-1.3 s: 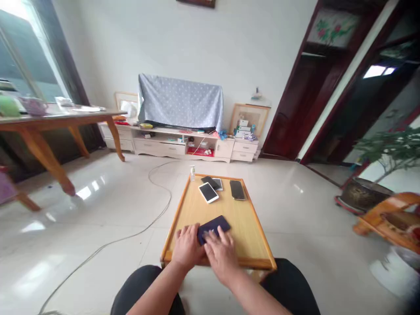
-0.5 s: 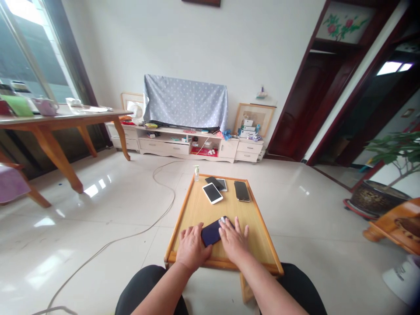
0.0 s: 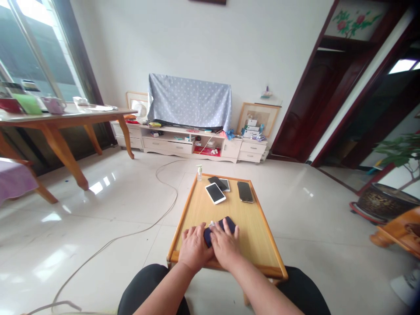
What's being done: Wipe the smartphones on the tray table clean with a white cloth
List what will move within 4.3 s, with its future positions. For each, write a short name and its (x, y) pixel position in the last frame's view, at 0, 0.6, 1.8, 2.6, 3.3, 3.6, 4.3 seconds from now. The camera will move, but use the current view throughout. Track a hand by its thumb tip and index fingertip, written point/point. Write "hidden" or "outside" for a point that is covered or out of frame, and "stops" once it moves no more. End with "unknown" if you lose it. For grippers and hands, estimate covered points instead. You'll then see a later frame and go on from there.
red smartphone with dark screen: (219, 231) (219, 230) (220, 229) (217, 231) (220, 227) (221, 224) (220, 221)
small white cloth: (213, 226) (227, 226) (216, 229) (228, 222) (213, 232) (224, 217) (232, 207)
left hand: (209, 242)/(207, 225) (211, 245)/(207, 225) (211, 244)/(208, 226) (213, 249)/(211, 235) (208, 240)/(211, 238) (209, 238)/(211, 231) (208, 235)/(210, 230)
right hand: (215, 231)/(211, 224) (227, 234)/(226, 225) (218, 235)/(212, 230) (228, 233)/(226, 222) (219, 250)/(211, 235) (231, 230)/(222, 217) (234, 217)/(231, 206)

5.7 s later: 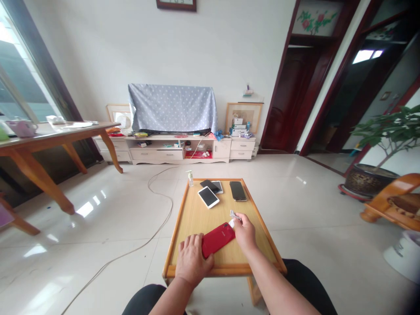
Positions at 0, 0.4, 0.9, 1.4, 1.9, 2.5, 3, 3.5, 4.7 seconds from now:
red smartphone with dark screen: (217, 239) (216, 237) (217, 237) (214, 241) (212, 246) (204, 253) (211, 247) (211, 247) (215, 240)
small white cloth: (233, 218) (207, 241) (205, 238) (209, 237) (203, 249) (213, 233) (224, 239) (223, 234) (222, 239)
left hand: (208, 255)/(205, 237) (205, 252)/(203, 236) (204, 250)/(203, 237) (204, 253)/(202, 243) (198, 266)/(199, 252) (202, 271)/(197, 257) (206, 264)/(201, 252) (206, 263)/(203, 250) (219, 265)/(208, 246)
right hand: (237, 219)/(235, 215) (209, 252)/(206, 238) (204, 247)/(201, 236) (208, 246)/(206, 235) (202, 262)/(200, 250) (209, 243)/(208, 234) (222, 250)/(221, 240) (222, 244)/(220, 236) (225, 242)/(222, 241)

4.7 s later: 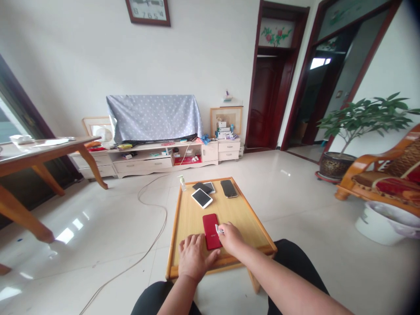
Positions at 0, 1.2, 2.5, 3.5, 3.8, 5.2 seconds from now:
red smartphone with dark screen: (212, 231) (209, 235) (211, 235) (211, 234) (211, 234) (211, 210)
small white cloth: (219, 230) (214, 223) (215, 237) (222, 223) (226, 221) (254, 204)
left hand: (218, 250)/(206, 237) (207, 249)/(200, 233) (208, 249)/(202, 236) (209, 249)/(205, 236) (213, 247)/(209, 234) (227, 200)/(224, 209)
right hand: (221, 233)/(219, 232) (211, 233)/(210, 226) (213, 254)/(210, 242) (224, 237)/(220, 224) (230, 231)/(223, 224) (257, 202)/(254, 205)

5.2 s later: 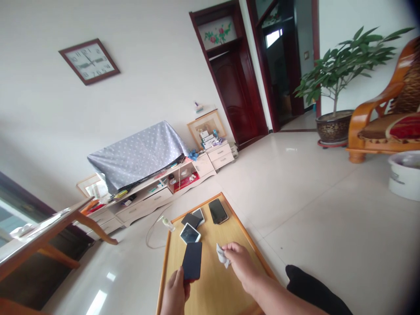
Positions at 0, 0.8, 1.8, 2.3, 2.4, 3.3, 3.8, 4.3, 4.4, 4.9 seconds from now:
red smartphone with dark screen: (192, 261) (214, 219) (216, 211) stops
white smartphone with exposed battery: (190, 234) (190, 234) (190, 234) (190, 234) (188, 235) (199, 279) (205, 286) (203, 290) stops
small white cloth: (222, 255) (231, 236) (228, 235) (226, 237) (225, 238) (215, 256) (203, 275) (187, 291) (184, 293) (175, 305)
left hand: (184, 265)/(187, 276) (214, 222)/(213, 223) (218, 213)/(216, 213) (205, 220)/(201, 217) (203, 226)/(198, 222) outside/(180, 296) outside outside outside outside
right hand: (225, 251)/(224, 255) (233, 232)/(231, 233) (228, 230)/(228, 231) (227, 233)/(225, 232) (226, 233)/(225, 232) (215, 252)/(216, 249) (206, 279)/(205, 274) (192, 293)/(193, 277) (188, 295)/(189, 282) (177, 303)/(181, 308)

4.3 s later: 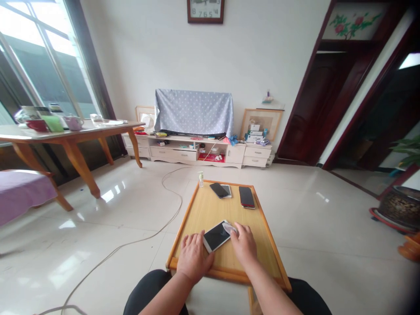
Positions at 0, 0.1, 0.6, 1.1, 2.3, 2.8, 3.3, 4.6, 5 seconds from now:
small white cloth: (229, 227) (226, 227) (219, 229) (224, 228) (207, 239) (202, 236) (206, 230) (204, 232) (205, 235)
left hand: (210, 251)/(205, 232) (209, 252)/(204, 233) (204, 252)/(202, 233) (204, 252)/(202, 229) (204, 252)/(201, 231) (202, 249)/(201, 230) (206, 249)/(202, 231) (201, 254)/(201, 234) (202, 255)/(201, 235)
right hand: (234, 230)/(235, 223) (231, 230)/(231, 224) (223, 229)/(222, 234) (227, 230)/(223, 230) (210, 251)/(206, 242) (206, 245)/(200, 238) (210, 235)/(207, 229) (205, 244)/(201, 235) (207, 244)/(201, 235)

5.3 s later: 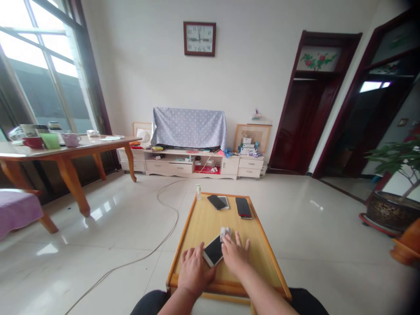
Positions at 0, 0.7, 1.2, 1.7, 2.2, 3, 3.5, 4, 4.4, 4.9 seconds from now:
white smartphone with exposed battery: (216, 250) (220, 245) (220, 244) (220, 242) (220, 243) (220, 238) (216, 242) (218, 250) (221, 250) (222, 249)
small white cloth: (224, 234) (222, 247) (218, 245) (210, 242) (229, 236) (216, 234) (223, 228) (221, 236) (232, 233) (221, 244)
left hand: (211, 266)/(204, 244) (214, 262)/(208, 245) (213, 260)/(208, 245) (208, 259)/(207, 242) (216, 258)/(211, 246) (210, 251)/(211, 246) (205, 250)/(206, 243) (208, 252)/(208, 244) (209, 264)/(208, 239) (212, 261)/(208, 240)
right hand: (223, 245)/(218, 238) (223, 261)/(218, 252) (220, 255)/(214, 252) (211, 252)/(204, 247) (231, 251)/(224, 241) (225, 249)/(217, 235) (225, 229)/(222, 231) (224, 234)/(222, 239) (236, 231)/(233, 230) (218, 257)/(215, 248)

